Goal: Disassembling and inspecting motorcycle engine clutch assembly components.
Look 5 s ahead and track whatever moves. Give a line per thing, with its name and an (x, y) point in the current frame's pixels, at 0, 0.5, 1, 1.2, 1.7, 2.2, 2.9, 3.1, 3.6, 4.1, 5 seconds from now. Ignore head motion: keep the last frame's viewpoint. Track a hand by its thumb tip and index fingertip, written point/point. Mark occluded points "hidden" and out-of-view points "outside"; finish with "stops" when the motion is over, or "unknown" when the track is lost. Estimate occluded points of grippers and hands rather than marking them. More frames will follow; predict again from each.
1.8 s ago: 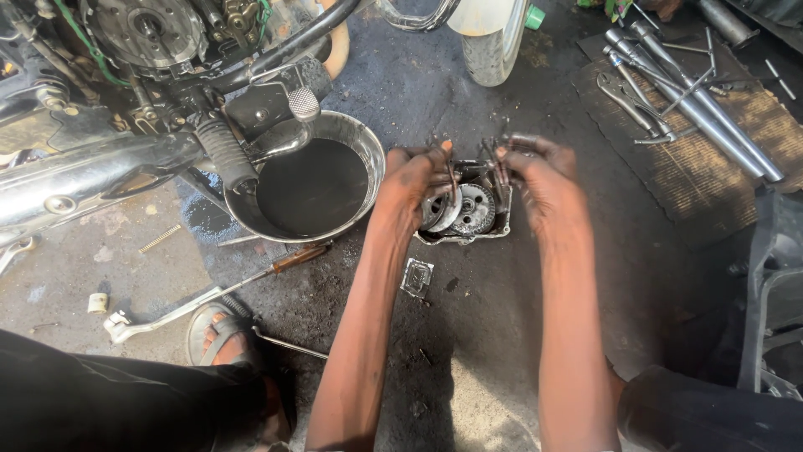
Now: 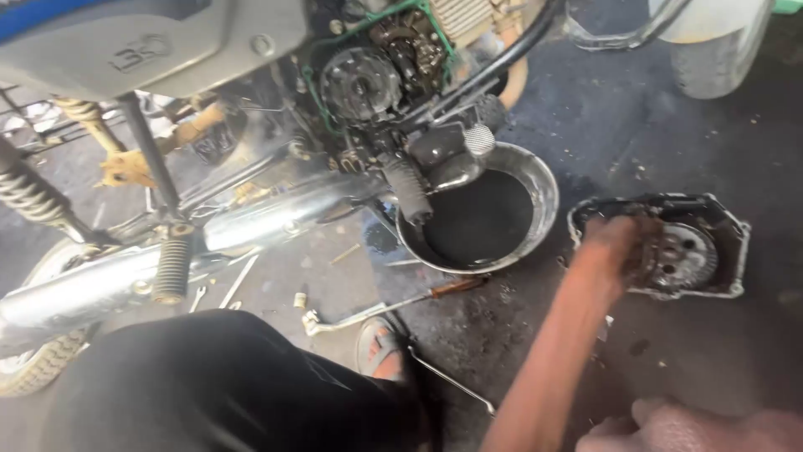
stack of dark clutch plate rings: (642, 249) (739, 236) (766, 244) outside outside (802, 237) (791, 265) (802, 268) outside (797, 267) (741, 265)
grey clutch pressure plate: hidden hidden hidden (625, 220) (632, 244) (636, 245) (642, 243) (644, 242) (648, 240) (630, 232) (630, 234)
left hand: (643, 230)/(657, 231) (642, 209)/(649, 207) (631, 207)/(644, 206) (605, 190)/(627, 197) (626, 191)/(631, 190) (616, 194)/(609, 198) (632, 199)/(634, 208) (650, 227)/(637, 212) (647, 224)/(629, 194) (628, 217)/(595, 194) (614, 205)/(604, 201)

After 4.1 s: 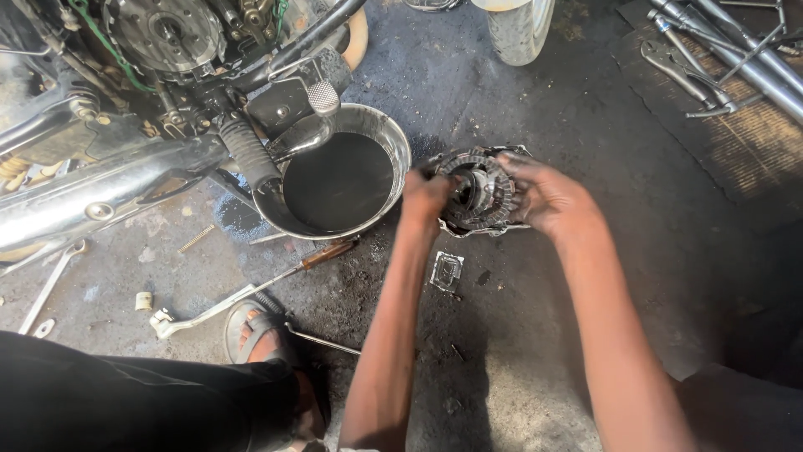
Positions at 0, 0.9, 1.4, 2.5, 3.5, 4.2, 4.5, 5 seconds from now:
stack of dark clutch plate rings: (478, 191) (442, 194) (469, 198) (534, 243) stops
silver toothed clutch hub: (490, 192) (490, 192) (490, 192) (470, 188) (460, 182) (488, 189) (458, 200) (468, 203)
grey clutch pressure plate: (462, 191) (462, 193) (463, 194) (457, 194) (452, 212) (454, 210) (448, 214) (455, 210)
left hand: (457, 177)/(431, 160) (446, 168)/(440, 166) (450, 185)/(444, 171) (449, 212)/(444, 187) (438, 192)/(421, 185) (429, 200)/(417, 187) (432, 196)/(416, 183) (437, 194)/(428, 194)
right hand: (501, 162)/(499, 157) (443, 196)/(447, 151) (489, 188)/(487, 151) (527, 207)/(527, 184) (482, 194)/(481, 183) (513, 176)/(512, 179) (465, 199)/(459, 189) (479, 200)/(488, 171)

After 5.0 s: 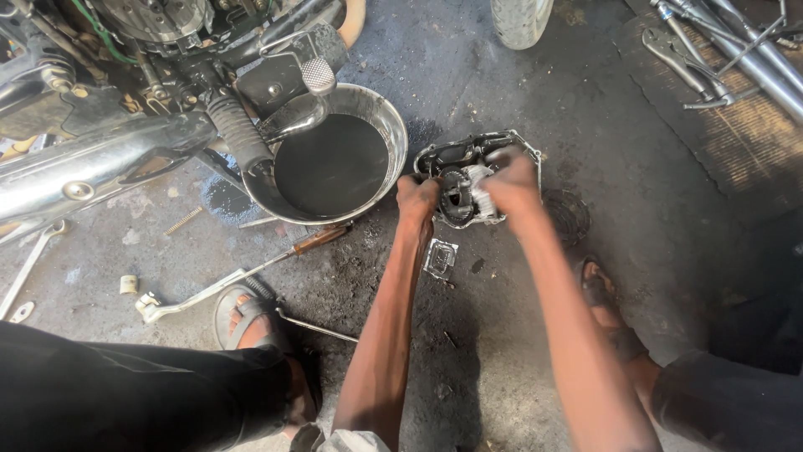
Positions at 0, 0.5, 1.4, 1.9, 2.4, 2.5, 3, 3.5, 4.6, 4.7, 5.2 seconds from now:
silver toothed clutch hub: (482, 191) (488, 181) (500, 161) (510, 160) (498, 163) stops
thin dark clutch plate rings: hidden hidden hidden (454, 181) (456, 180) (453, 180) (468, 175) (486, 169) (470, 167) (470, 167) (463, 180)
left hand: (436, 180)/(426, 179) (433, 180)/(426, 176) (445, 189)/(442, 181) (492, 210)/(467, 177) (496, 211)/(454, 165) (487, 208)/(448, 158) (465, 177)/(454, 159) (467, 155)/(478, 143) (460, 181)/(457, 170) (459, 178)/(452, 170) (473, 152)/(468, 150)
right hand: (479, 188)/(490, 159) (455, 222)/(446, 158) (532, 168)/(542, 142) (536, 165)/(548, 145) (544, 161)/(550, 147) (540, 161)/(542, 150) (531, 171)/(526, 165) (527, 153)/(518, 160) (518, 159)/(511, 141) (526, 158)/(518, 141) (546, 155)/(531, 145)

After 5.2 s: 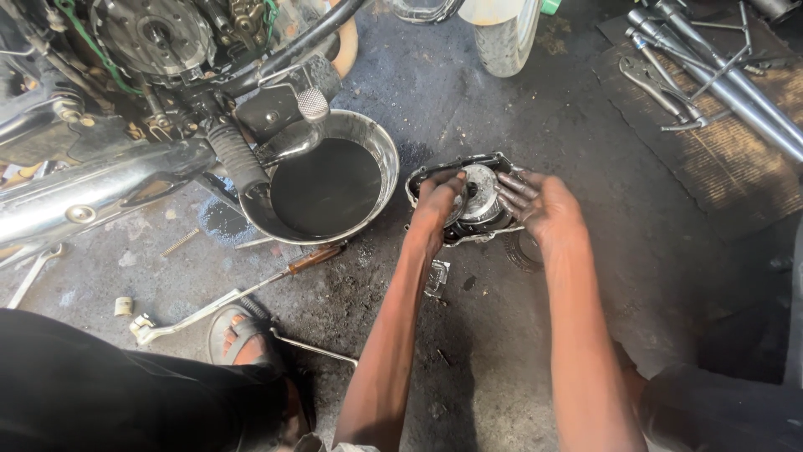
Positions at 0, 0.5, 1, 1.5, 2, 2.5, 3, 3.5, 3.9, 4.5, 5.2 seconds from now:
left hand: (460, 177)/(456, 174) (435, 155)/(457, 150) (427, 151)/(452, 148) (425, 153)/(449, 151) stops
right hand: (528, 177)/(515, 169) (544, 155)/(513, 156) (548, 154)/(512, 153) (545, 155)/(509, 154) (539, 152)/(506, 153) (539, 155)/(507, 155) (541, 154)/(510, 154) (545, 153)/(515, 150) (545, 153)/(518, 149) (544, 156)/(515, 153) (536, 157)/(515, 154)

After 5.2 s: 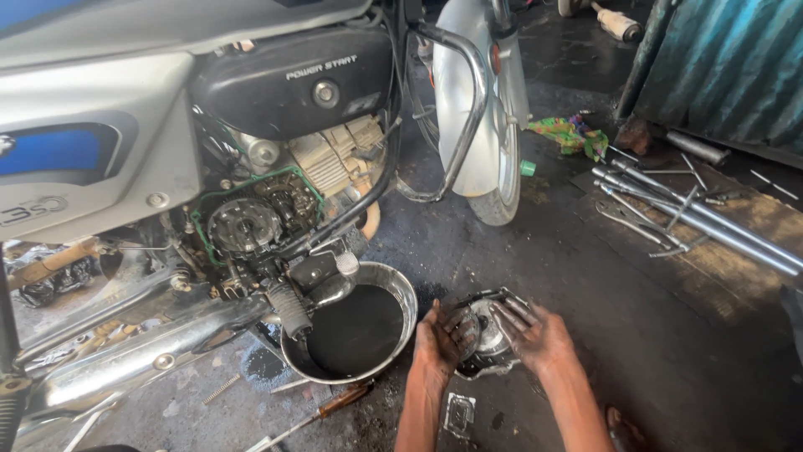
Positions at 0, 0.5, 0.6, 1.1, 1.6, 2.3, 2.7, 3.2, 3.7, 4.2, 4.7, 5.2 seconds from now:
right hand: (530, 302)/(513, 301) (533, 301)/(517, 300) (532, 303)/(518, 301) (532, 301)/(518, 299) (528, 295)/(509, 293) (528, 289)/(513, 291) (528, 294)/(521, 292) (532, 296)/(525, 295) (531, 293)/(515, 291) (529, 290)/(517, 288) (527, 296)/(513, 292) (517, 292)/(499, 288)

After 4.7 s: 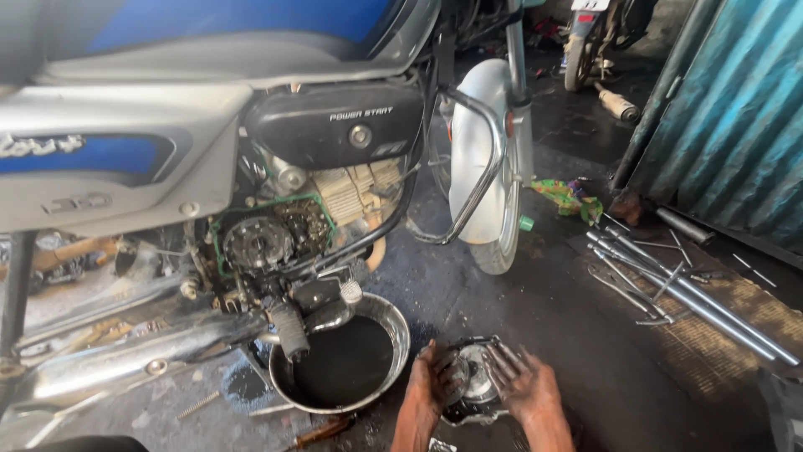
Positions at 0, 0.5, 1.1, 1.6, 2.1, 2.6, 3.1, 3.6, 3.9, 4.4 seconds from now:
thin dark clutch plate rings: (450, 378) (451, 378) (456, 367) (446, 372) (473, 344) (480, 346) (482, 339) stops
left hand: (428, 348)/(443, 345) (434, 348)/(448, 351) (470, 402)/(460, 378) (444, 371)/(445, 367) (452, 340)/(458, 341) (452, 326)/(455, 337) (457, 327)/(458, 328) (460, 322)/(460, 325) (460, 324)/(456, 323) (462, 319)/(456, 313)
right hand: (525, 352)/(511, 345) (516, 347)/(497, 340) (484, 377)/(488, 360) (495, 370)/(495, 358) (501, 344)/(495, 340) (505, 352)/(508, 332) (515, 349)/(513, 325) (515, 349)/(511, 326) (514, 352)/(512, 331) (507, 350)/(500, 331)

